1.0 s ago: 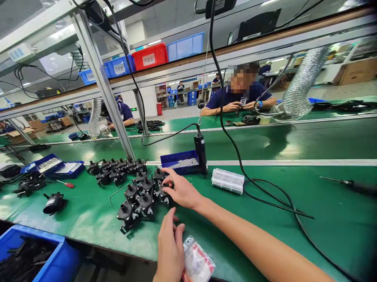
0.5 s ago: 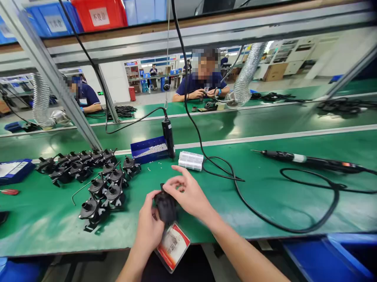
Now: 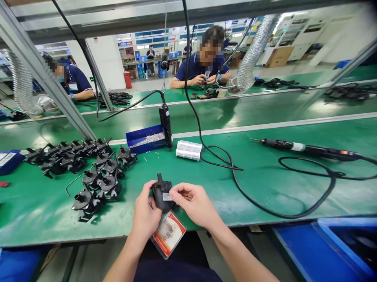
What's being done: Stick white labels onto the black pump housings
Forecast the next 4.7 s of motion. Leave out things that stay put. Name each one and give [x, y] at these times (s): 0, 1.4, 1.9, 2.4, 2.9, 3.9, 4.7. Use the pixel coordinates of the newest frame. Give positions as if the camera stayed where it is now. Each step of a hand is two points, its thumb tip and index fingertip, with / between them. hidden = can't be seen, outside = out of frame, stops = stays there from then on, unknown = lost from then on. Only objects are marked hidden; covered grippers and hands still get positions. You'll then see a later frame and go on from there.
black pump housing: [163, 195] [172, 192] hidden hidden hidden hidden hidden
curled white label sheet: [188, 150] [188, 150] [188, 150] [186, 151] [186, 151] [187, 156] [190, 158]
left hand: [160, 203]/[156, 184] [168, 201]/[170, 183] [187, 171]/[184, 163] [184, 160]/[185, 155] [184, 161]/[185, 152] [185, 151]/[188, 152] [185, 151]/[184, 154]
right hand: [169, 193]/[169, 197] [167, 197]/[171, 181] unknown

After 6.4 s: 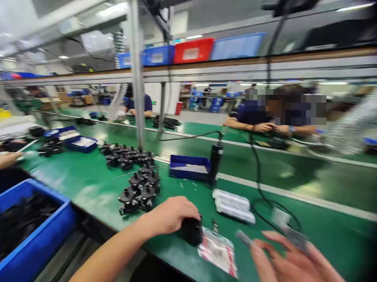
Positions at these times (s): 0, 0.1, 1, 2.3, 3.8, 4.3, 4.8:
black pump housing: [191, 230] [195, 225] [205, 238] [206, 242] hidden hidden [273, 267]
black pump housing: [147, 197] [147, 197] [147, 197] [147, 197] [151, 194] [174, 218] [181, 238]
small white label: hidden [242, 240] [210, 247] [207, 246] hidden hidden [283, 273]
small white label: hidden [294, 238] [230, 235] [233, 227] hidden hidden hidden
small white label: hidden [276, 216] [241, 212] [239, 216] hidden hidden hidden
left hand: [186, 216]/[201, 223] [187, 221]/[204, 223] [215, 265]/[205, 223] [215, 270]/[208, 229] [159, 200]/[157, 186] [180, 234]/[182, 219] [188, 247]/[187, 223]

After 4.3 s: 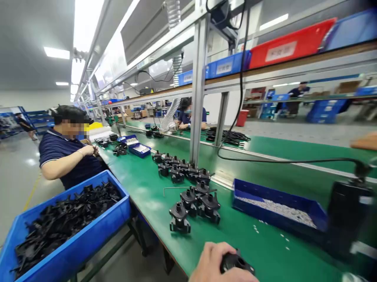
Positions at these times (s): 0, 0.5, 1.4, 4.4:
black pump housing: [237, 266] outside outside hidden
black pump housing: [179, 217] [179, 217] [179, 217] outside
left hand: outside/[255, 279] outside outside outside

